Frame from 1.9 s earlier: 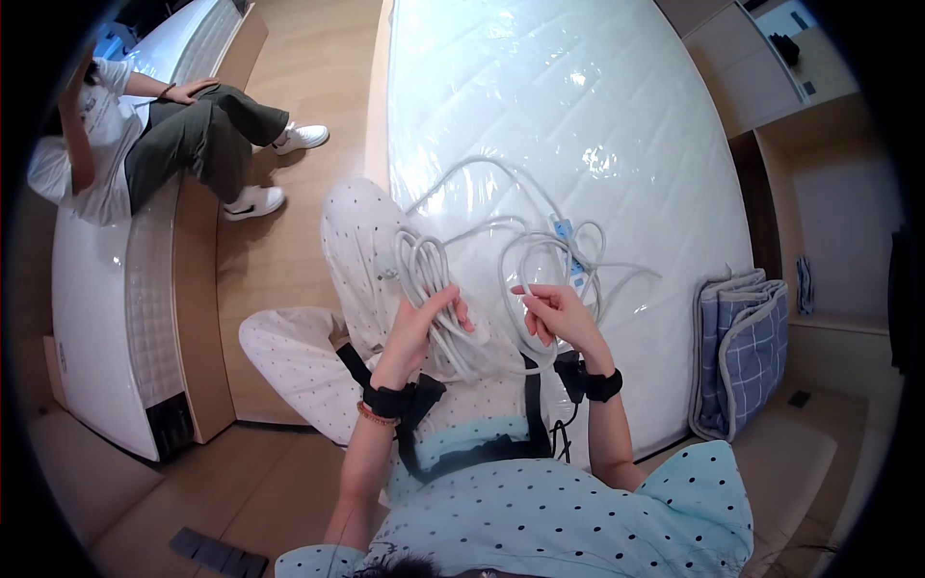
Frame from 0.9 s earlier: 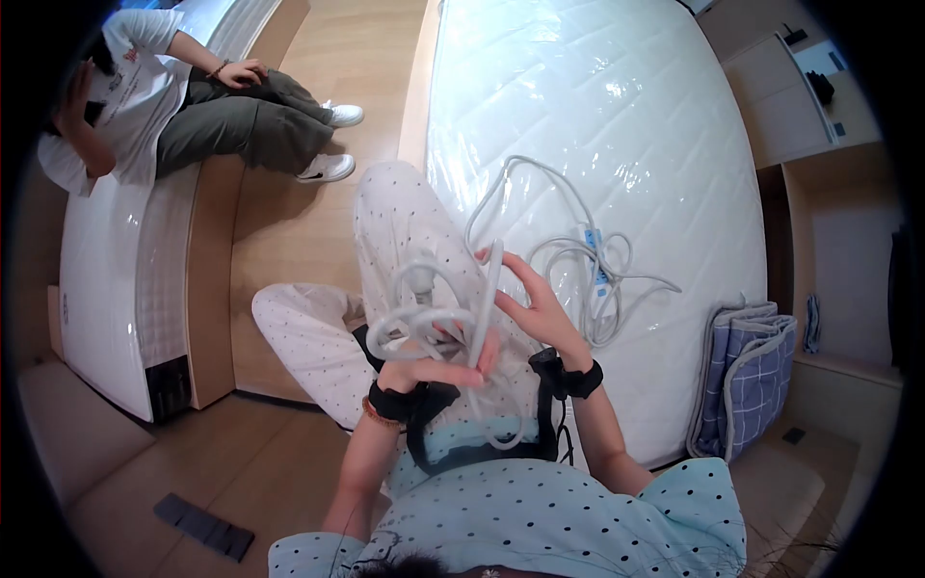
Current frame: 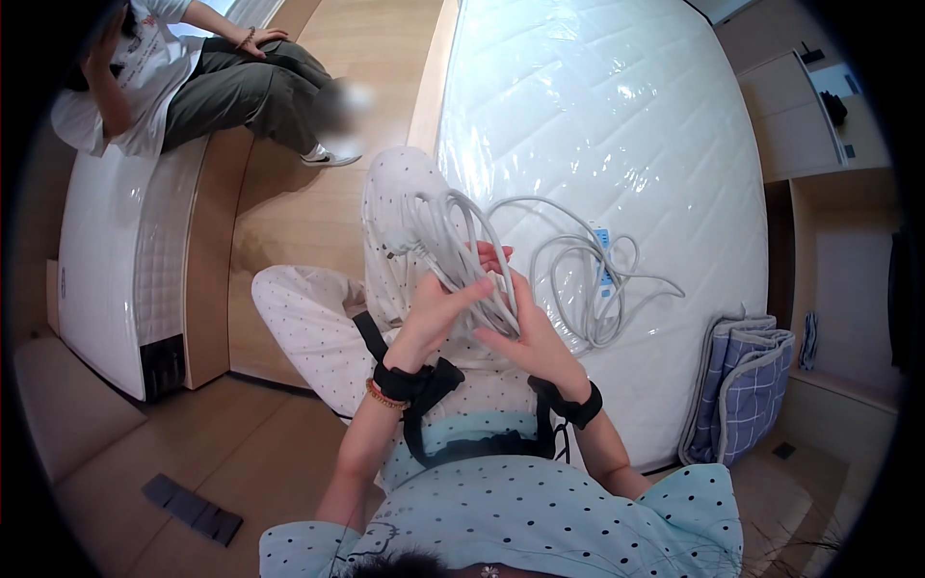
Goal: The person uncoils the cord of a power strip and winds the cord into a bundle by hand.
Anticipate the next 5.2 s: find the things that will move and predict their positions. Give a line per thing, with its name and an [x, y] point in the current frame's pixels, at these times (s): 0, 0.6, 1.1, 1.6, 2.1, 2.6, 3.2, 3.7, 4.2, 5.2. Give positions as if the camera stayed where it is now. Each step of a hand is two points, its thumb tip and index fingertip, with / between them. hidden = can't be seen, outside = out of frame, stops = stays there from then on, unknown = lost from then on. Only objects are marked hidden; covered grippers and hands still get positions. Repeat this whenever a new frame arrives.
left hand: [492, 279]/[492, 248] [500, 302]/[506, 257] [513, 293]/[506, 258] [517, 303]/[500, 273] [514, 298]/[498, 293] [489, 273]/[489, 260] [485, 273]/[484, 259] [491, 277]/[489, 264] [492, 278]/[491, 262] [485, 285]/[498, 251]
right hand: [479, 331]/[499, 264] [479, 328]/[480, 290] [479, 332]/[472, 301] [468, 341]/[473, 281] [472, 337]/[470, 293] [599, 291]/[610, 281] [508, 256]/[559, 205] [508, 261]/[554, 213] [544, 250]/[551, 220] [502, 288]/[497, 250]

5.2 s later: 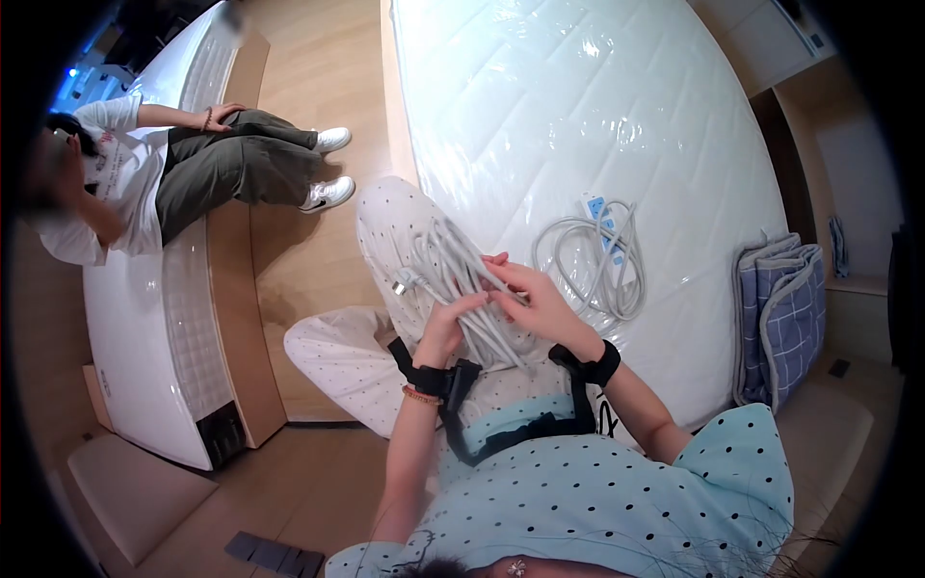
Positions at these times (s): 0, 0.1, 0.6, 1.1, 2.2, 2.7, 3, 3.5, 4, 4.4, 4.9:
right hand: [500, 294]/[487, 259] [492, 302]/[482, 255] [491, 336]/[499, 269] [602, 241]/[650, 232] [461, 272]/[485, 240] [524, 272]/[540, 225] [597, 263]/[629, 236] [568, 278]/[569, 248] [501, 315]/[494, 279] [563, 279]/[584, 242] [574, 296]/[587, 296]

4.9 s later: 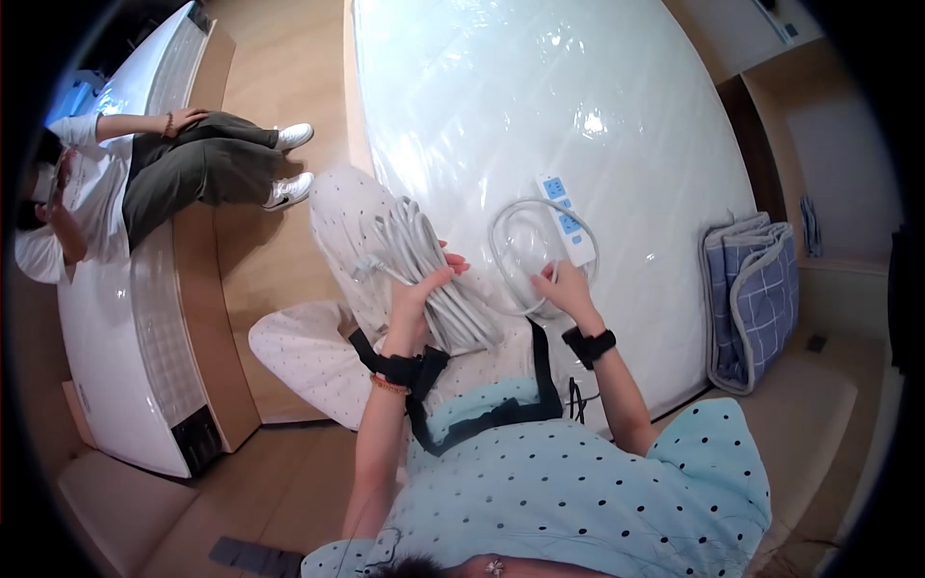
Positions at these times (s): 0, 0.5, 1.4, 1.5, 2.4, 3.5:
white power strip with long grey cord: [439, 280] [447, 275] [457, 276] [459, 272] [455, 279] [544, 234]
left hand: [448, 269]/[441, 243] [461, 281]/[452, 246] [468, 269]/[465, 251] [468, 267]/[465, 248] [462, 270]/[462, 248] [552, 214]/[540, 210]
right hand: [533, 278]/[548, 277] [476, 301]/[477, 249] [493, 273]/[524, 244] [507, 266]/[527, 242] [510, 315]/[533, 259] [579, 214]/[570, 217]

